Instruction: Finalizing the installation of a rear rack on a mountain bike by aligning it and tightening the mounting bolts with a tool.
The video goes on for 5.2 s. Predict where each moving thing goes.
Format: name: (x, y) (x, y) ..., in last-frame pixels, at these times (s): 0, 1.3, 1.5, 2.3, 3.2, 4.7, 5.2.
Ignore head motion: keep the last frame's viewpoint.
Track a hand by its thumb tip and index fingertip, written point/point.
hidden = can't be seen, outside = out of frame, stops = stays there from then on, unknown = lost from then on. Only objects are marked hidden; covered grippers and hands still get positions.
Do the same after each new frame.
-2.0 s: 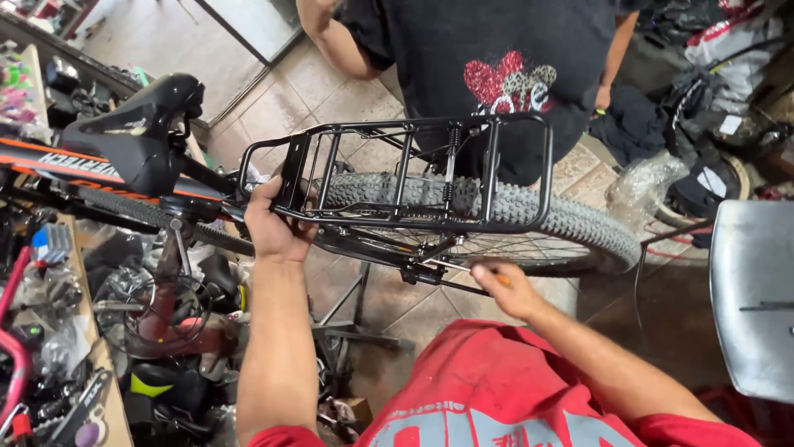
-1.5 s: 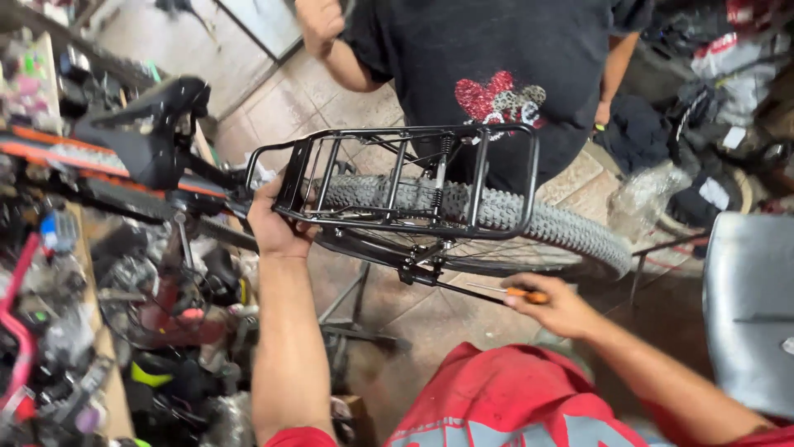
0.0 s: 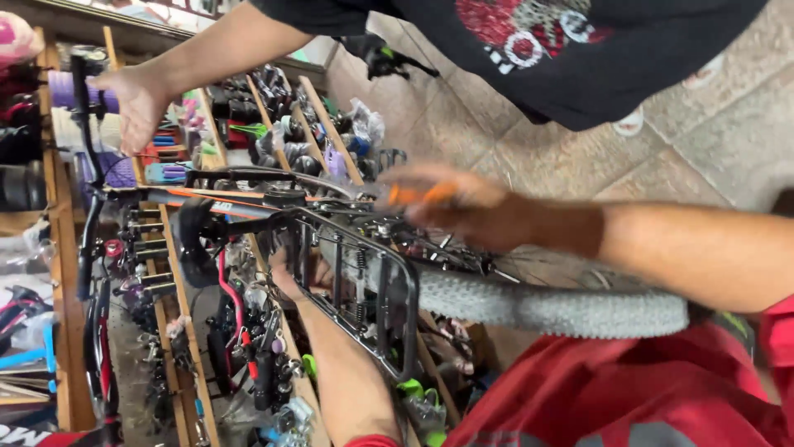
orange T-handle wrench: (407, 195) (371, 223) (408, 180) (499, 200) (502, 205) (504, 204) (522, 191)
black metal rear bike rack: (347, 283) (336, 280) (337, 284) (336, 286) (334, 282) (370, 269) (370, 245)
left hand: (280, 249)/(296, 270) (294, 272)/(296, 295) (290, 277)/(295, 298) (298, 277)/(299, 296) (299, 278)/(293, 279) (303, 263)/(309, 284) (313, 256)/(307, 261)
right hand: (412, 214)/(381, 178) (361, 245)/(338, 221) (411, 199)/(391, 171) (489, 213)/(480, 204) (489, 217)/(479, 207) (523, 206)/(501, 170) (520, 202)/(532, 211)

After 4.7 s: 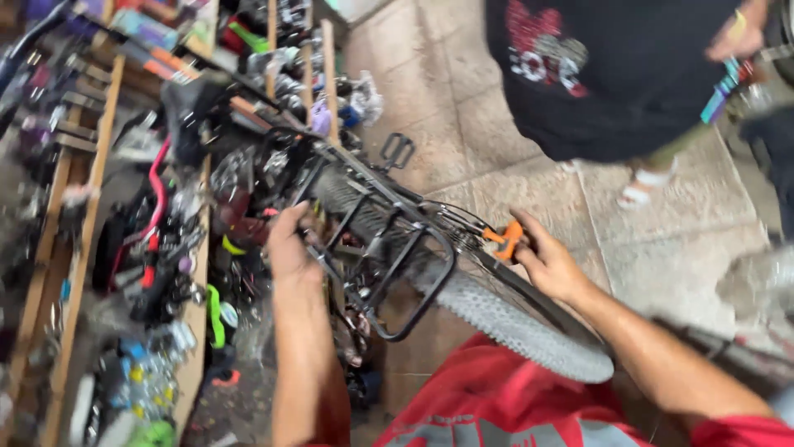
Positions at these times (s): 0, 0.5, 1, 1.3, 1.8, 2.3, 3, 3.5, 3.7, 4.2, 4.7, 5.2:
black metal rear bike rack: (366, 238) (374, 217) (373, 217) (370, 216) (370, 218) (360, 224) (359, 221) (366, 218) (362, 217) (364, 225) (371, 217) (367, 210)
left hand: (305, 203)/(302, 226) (314, 201)/(305, 203) (314, 202)/(308, 210) (311, 201)/(304, 207) (311, 199)/(303, 208) (307, 204)/(302, 219) (306, 204)/(302, 219) (312, 202)/(303, 212) (310, 201)/(303, 215) (314, 205)/(308, 221) (312, 201)/(307, 199) (309, 198)/(304, 210)
right hand: (514, 248)/(510, 209) (508, 243)/(511, 255) (508, 245)/(527, 204) (503, 263)/(504, 222) (495, 246)/(498, 224) (513, 259)/(512, 219) (503, 236)/(510, 227) (509, 240)/(509, 251) (518, 210)/(522, 247) (515, 220)/(503, 249) (486, 271)/(476, 226) (476, 245)/(469, 221)

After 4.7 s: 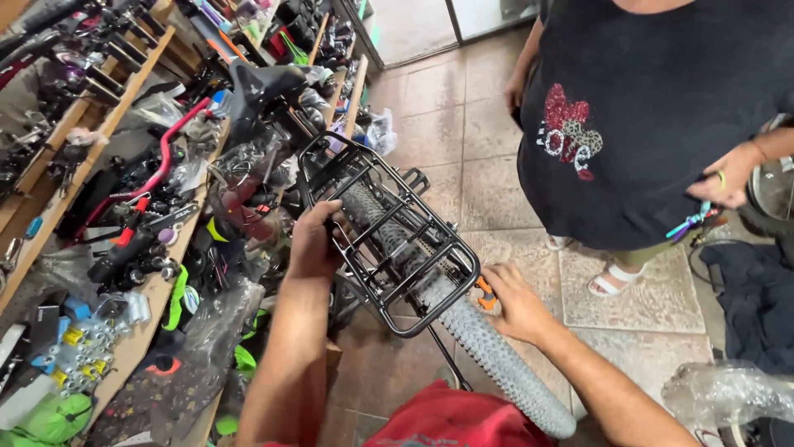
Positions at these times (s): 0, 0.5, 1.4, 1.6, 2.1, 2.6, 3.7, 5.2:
orange T-handle wrench: (484, 289) (486, 278) (671, 404) outside (429, 339) (432, 337) (419, 335) (453, 371)
black metal rear bike rack: (387, 233) (387, 226) (398, 217) (400, 212) (405, 204) (402, 202) (399, 203) (416, 209)
left hand: (338, 204)/(333, 201) (337, 200)/(330, 210) (333, 183)/(332, 191) (318, 185)/(327, 195) (317, 185)/(332, 192) (315, 184)/(331, 190) (325, 186)/(335, 191) (318, 194)/(345, 203)
right hand: (473, 314)/(474, 269) (471, 286)/(469, 263) (634, 412)/(655, 364) outside/(560, 429) (419, 336)/(428, 318) (418, 332)/(427, 315) (403, 331)/(417, 313) (438, 359)/(449, 348)

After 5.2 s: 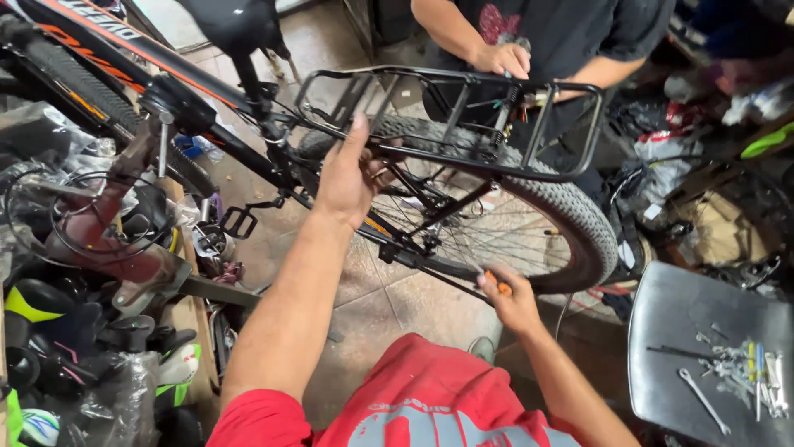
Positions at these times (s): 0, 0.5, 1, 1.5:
orange T-handle wrench: (495, 282) (539, 340) (661, 398) (681, 368)
left hand: (362, 117)/(380, 131) (392, 276)/(391, 283) (400, 317)/(391, 317) (398, 389)/(400, 395)
right hand: (477, 279)/(479, 266) (524, 337)/(527, 322) (649, 394)/(672, 391) (677, 367)/(691, 367)

